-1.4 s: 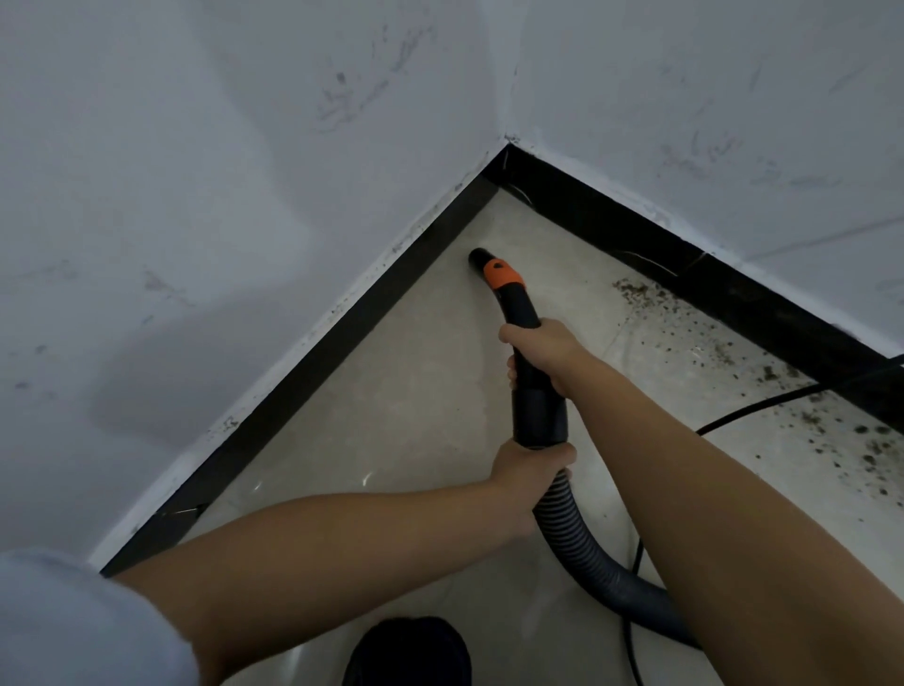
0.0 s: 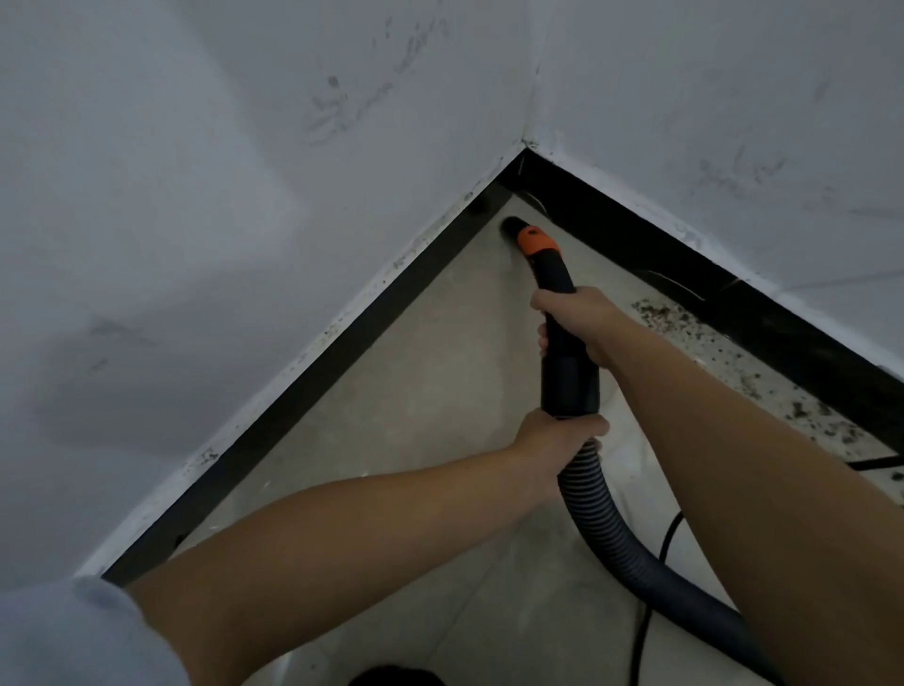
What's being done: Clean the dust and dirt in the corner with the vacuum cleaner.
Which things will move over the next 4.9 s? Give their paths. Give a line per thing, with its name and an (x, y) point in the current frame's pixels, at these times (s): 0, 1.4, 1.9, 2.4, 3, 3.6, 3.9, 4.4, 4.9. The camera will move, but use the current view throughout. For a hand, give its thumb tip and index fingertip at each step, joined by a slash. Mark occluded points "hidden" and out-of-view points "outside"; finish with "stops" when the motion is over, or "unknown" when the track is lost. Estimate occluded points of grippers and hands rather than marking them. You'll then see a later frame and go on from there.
black vacuum hose with orange-trimmed handle: (569, 379) (674, 610) (696, 578) (718, 549) (725, 513) (763, 560) (743, 602) (704, 570) (684, 497)
left hand: (608, 432)/(595, 426) outside/(661, 672) (690, 657)/(678, 629) (728, 624)/(713, 602) (753, 587)/(742, 578) (791, 644)/(780, 627) outside/(760, 671) (732, 653)/(721, 636) (714, 565)/(704, 556)
right hand: (527, 310)/(538, 310) (702, 524)/(712, 536) (719, 495)/(730, 509) (725, 460)/(735, 470) (702, 420)/(713, 428) (740, 459)/(750, 470) (721, 492)/(732, 508) (679, 465)/(689, 476) (662, 403)/(670, 411)

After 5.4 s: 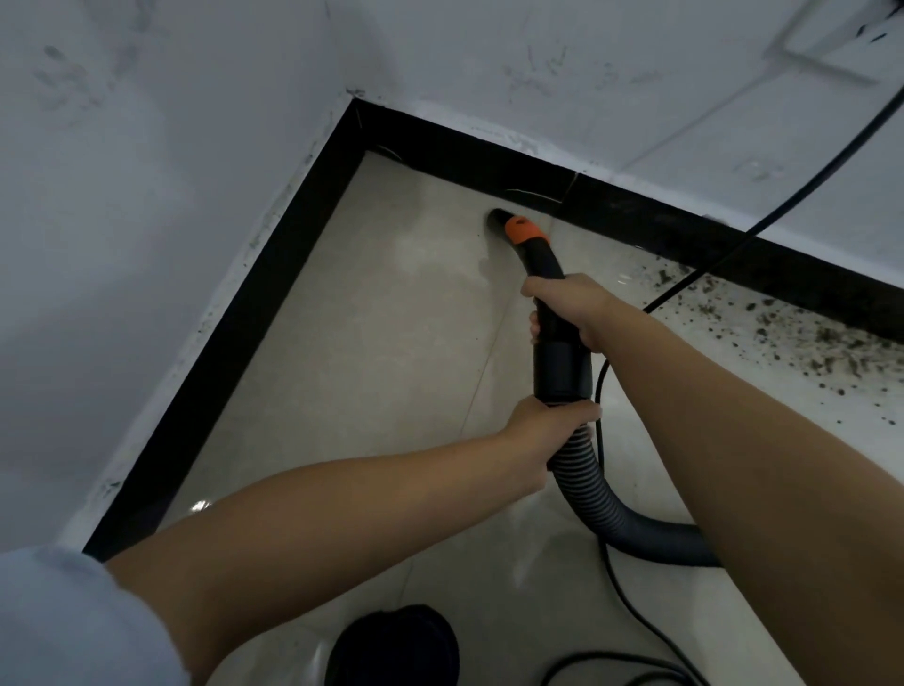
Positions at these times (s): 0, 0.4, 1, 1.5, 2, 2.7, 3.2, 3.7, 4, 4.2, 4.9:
black vacuum hose with orange-trimmed handle: (562, 368) (534, 408) (865, 594) (765, 653) (710, 612) (754, 546) (702, 523) (700, 504) (731, 503) (711, 492) (661, 443)
left hand: (601, 413)/(590, 410) (575, 453)/(562, 445) (807, 642)/(812, 616) outside outside/(721, 676) (767, 609)/(761, 598) (723, 582)/(717, 572) (712, 560)/(712, 549) (744, 562)/(742, 548) (729, 548)/(726, 536) (670, 497)/(671, 490)
right hand: (518, 298)/(528, 301) (484, 331)/(493, 331) outside (749, 536)/(756, 543) (704, 512)/(713, 519) (765, 461)/(779, 474) (693, 433)/(706, 440) (704, 418)/(712, 423) (734, 418)/(746, 427) (705, 404)/(715, 409) (668, 361)/(678, 365)

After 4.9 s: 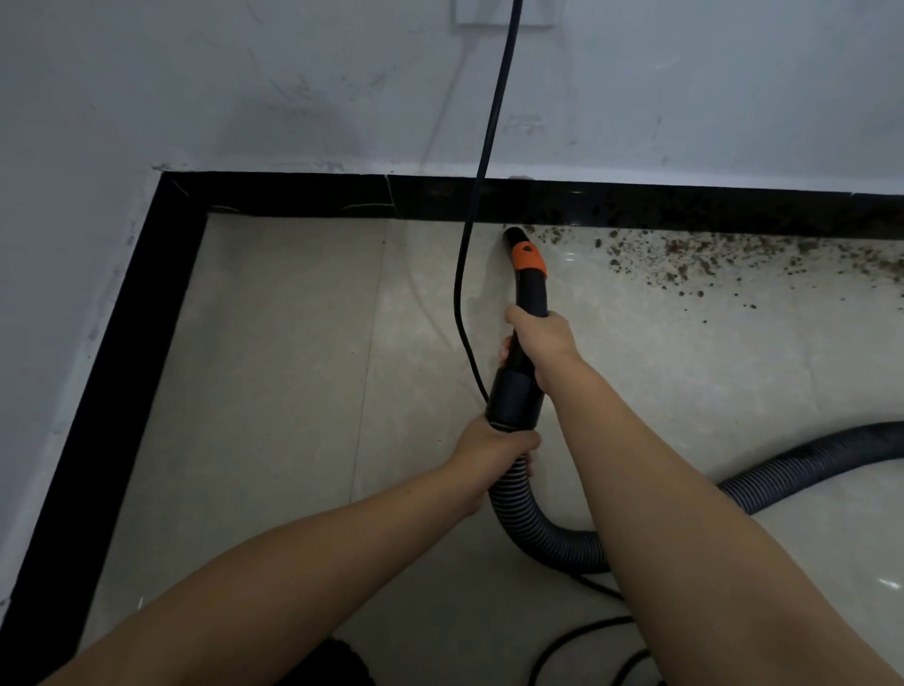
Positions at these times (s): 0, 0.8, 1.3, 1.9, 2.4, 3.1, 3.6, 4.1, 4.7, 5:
black vacuum hose with orange-trimmed handle: (516, 396) (562, 399) (559, 385) (581, 432) (701, 490) (777, 452) (814, 482) (762, 447) (777, 420) (779, 396)
left hand: (535, 443)/(531, 436) (577, 447)/(572, 436) (584, 428)/(575, 422) (606, 482)/(599, 474) (722, 559)/(712, 543) (812, 516)/(805, 502) (847, 549)/(831, 528) (794, 508)/(783, 491) (804, 475)/(788, 458) (810, 450)/(799, 435)
right hand: (504, 319)/(513, 320) (559, 324)/(567, 327) (540, 312)/(550, 312) (565, 350)/(576, 352) (691, 409)/(701, 416) (752, 362)/(759, 370) (786, 394)/(798, 405) (734, 364)/(748, 374) (765, 342)/(771, 353) (763, 322)/(772, 332)

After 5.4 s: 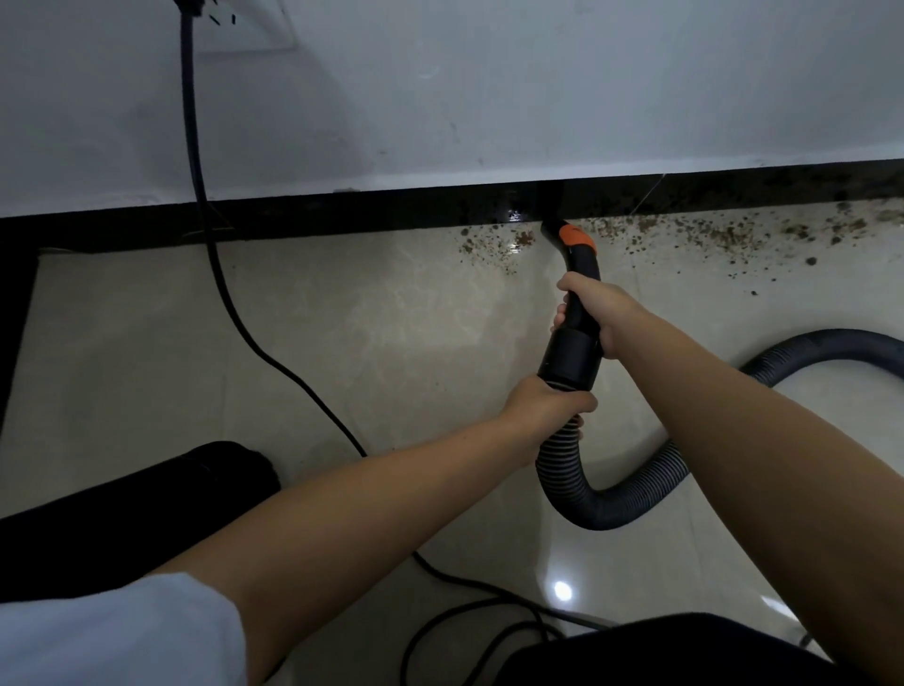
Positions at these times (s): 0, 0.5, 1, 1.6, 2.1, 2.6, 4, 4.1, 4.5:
black vacuum hose with orange-trimmed handle: (572, 356) (574, 399) (560, 425) (540, 369) (546, 386) (521, 383) (676, 419) (682, 412) (663, 400)
left hand: (593, 404)/(581, 395) (601, 446)/(589, 437) (592, 474)/(580, 465) (570, 412)/(556, 402) (578, 429)/(563, 421) (555, 424)/(541, 417) (679, 484)/(662, 476) (686, 471)/(668, 462) (677, 453)/(666, 443)
right hand: (550, 292)/(558, 299) (542, 326)/(552, 332) (524, 350)/(534, 354) (508, 300)/(518, 308) (509, 317)/(520, 322) (480, 316)/(491, 321) (675, 351)/(678, 366) (682, 344)/(685, 360) (663, 327)/(671, 338)

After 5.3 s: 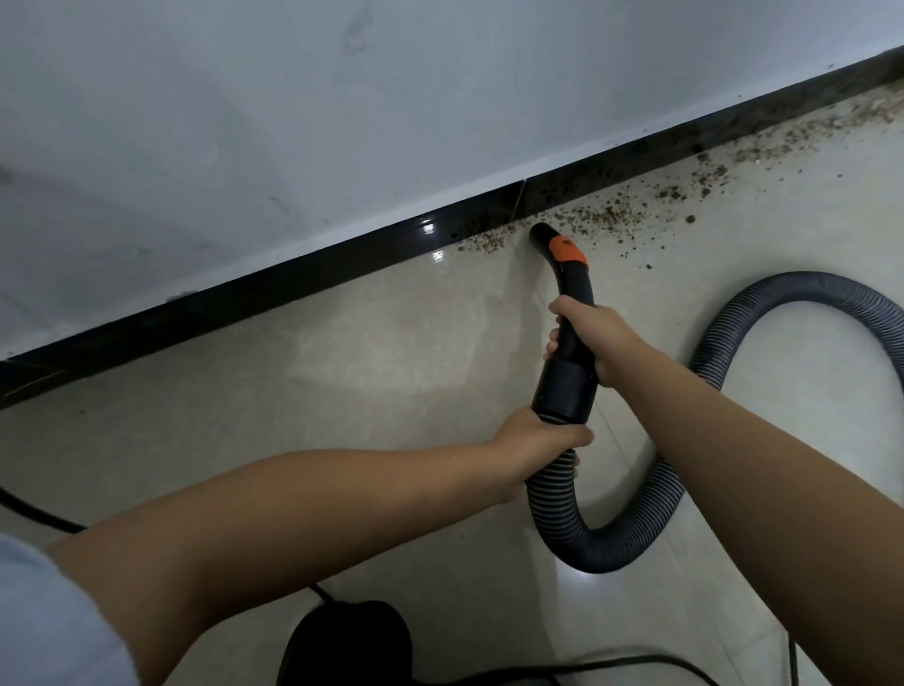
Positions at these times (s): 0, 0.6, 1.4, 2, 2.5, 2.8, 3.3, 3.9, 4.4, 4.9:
black vacuum hose with orange-trimmed handle: (565, 389) (554, 394) (528, 402) (567, 415) (672, 423) (641, 402) (618, 391) (579, 356) (618, 363) (582, 346)
left hand: (591, 436)/(579, 427) (583, 440)/(569, 431) (563, 446)/(549, 442) (598, 466)/(585, 458) (695, 483)/(678, 471) (671, 455)/(654, 446) (648, 443)/(636, 437) (605, 406)/(595, 401) (640, 411)/(627, 404) (607, 392)/(596, 386)
right hand: (544, 313)/(553, 322) (525, 315)/(536, 325) (492, 327)/(503, 331) (537, 335)/(548, 342) (660, 349)/(669, 358) (624, 327)/(633, 336) (597, 315)/(606, 324) (567, 286)/(573, 293) (614, 293)/(622, 301) (573, 276)/(581, 283)

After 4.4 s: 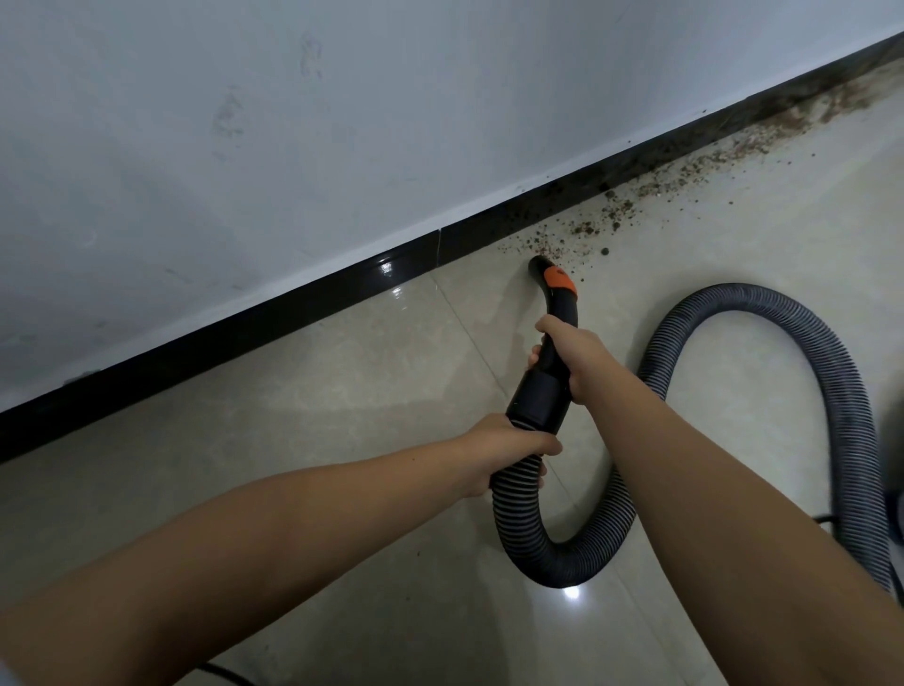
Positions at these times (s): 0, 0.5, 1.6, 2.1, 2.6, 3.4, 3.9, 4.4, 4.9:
black vacuum hose with orange-trimmed handle: (540, 400) (505, 386) (565, 392) (542, 353) (551, 367) (560, 344) (555, 334) (580, 331) (561, 306)
left hand: (562, 447)/(549, 442) (531, 430)/(519, 426) (581, 442)/(570, 433) (559, 396)/(549, 390) (566, 412)/(555, 404) (573, 387)/(562, 380) (568, 376)/(555, 370) (591, 372)/(577, 366) (573, 348)/(561, 344)
right hand: (531, 331)/(539, 338) (490, 318)/(499, 324) (560, 326)/(568, 333) (539, 290)/(546, 296) (555, 302)/(559, 310) (562, 283)/(567, 290) (563, 274)/(568, 281) (587, 273)/(593, 280) (567, 251)/(572, 258)

